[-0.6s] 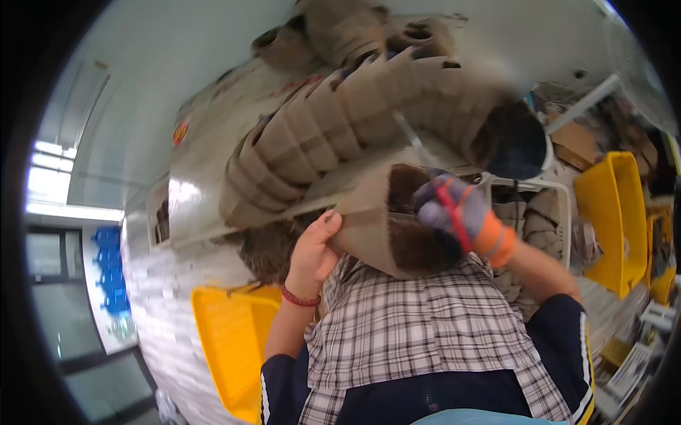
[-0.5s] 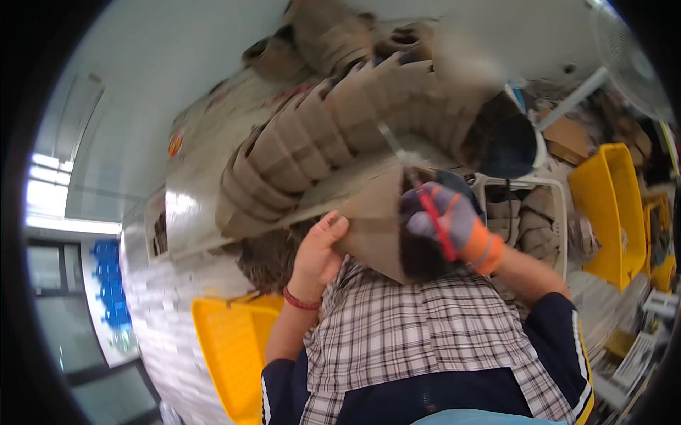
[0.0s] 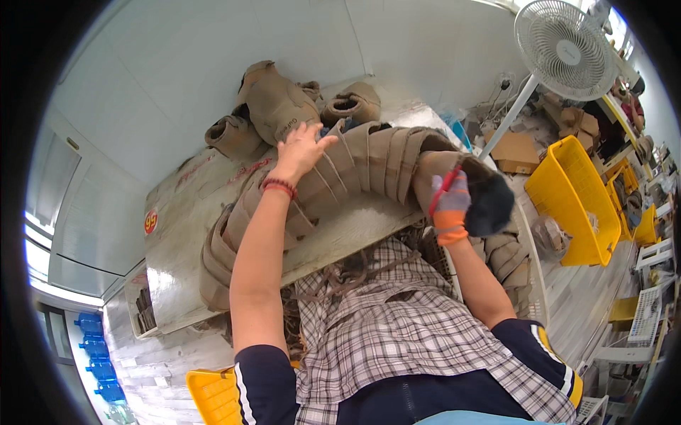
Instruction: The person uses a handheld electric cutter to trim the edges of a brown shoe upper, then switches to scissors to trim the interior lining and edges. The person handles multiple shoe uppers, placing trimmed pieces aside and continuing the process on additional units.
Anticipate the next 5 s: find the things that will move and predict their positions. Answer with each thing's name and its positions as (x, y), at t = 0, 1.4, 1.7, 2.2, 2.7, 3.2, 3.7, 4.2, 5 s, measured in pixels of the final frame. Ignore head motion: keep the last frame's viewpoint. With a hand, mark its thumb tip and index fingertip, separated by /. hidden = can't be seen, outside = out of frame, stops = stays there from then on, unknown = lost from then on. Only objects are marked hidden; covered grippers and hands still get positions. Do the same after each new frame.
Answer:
red-handled scissors: (447, 183) (407, 115) stops
brown fur-lined shoe upper: (460, 191) (462, 180) (462, 180) (449, 166) (428, 148) (451, 177) (433, 166) (435, 191) (412, 182)
nested stack of brown shoe uppers: (340, 170) (340, 170) (340, 170) (288, 198) (265, 199) (278, 192) (270, 191) (280, 188) (268, 199)
left hand: (329, 143)/(314, 132) (209, 348)/(212, 344) (204, 335)/(206, 323) (211, 320)/(210, 300) (160, 294)/(167, 276) (165, 286)/(170, 268) (160, 288)/(167, 282) (314, 155)/(302, 144) (244, 134)/(252, 135)
right hand: (433, 179)/(444, 173) (424, 124)/(418, 111) (489, 132)/(487, 151) (381, 164)/(382, 146) (375, 161)/(370, 143) (374, 195)/(374, 169) (378, 187)/(377, 165) (351, 203)/(360, 181) (339, 192)/(347, 172)

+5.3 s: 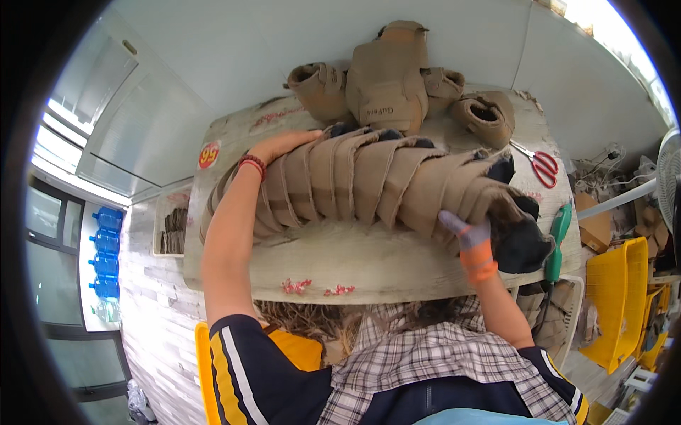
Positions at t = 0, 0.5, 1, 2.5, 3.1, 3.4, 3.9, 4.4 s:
brown fur-lined shoe upper: (517, 236) (508, 227) (515, 230) (516, 183) (509, 193) (516, 198) (518, 206) (514, 216)
nested stack of brown shoe uppers: (362, 178) (354, 192) (368, 184) (359, 164) (357, 159) (365, 159) (365, 166) (358, 180)
yellow plastic crate: (250, 367) (250, 367) (250, 367) (250, 367) (255, 398) (263, 373) (266, 368) (266, 368)
left hand: (317, 131)/(313, 138) (339, 159)/(332, 157) (187, 191)/(186, 190) (255, 276)/(257, 256) (297, 339)/(296, 344) (306, 288)/(301, 293) (245, 306)/(248, 298) (239, 266)/(247, 244)
right hand: (443, 217)/(454, 194) (456, 209)/(449, 196) (457, 217)/(468, 194) (478, 184)/(471, 174) (470, 189)/(465, 177) (474, 195)/(472, 181) (475, 196)/(470, 182) (456, 203)/(464, 177)

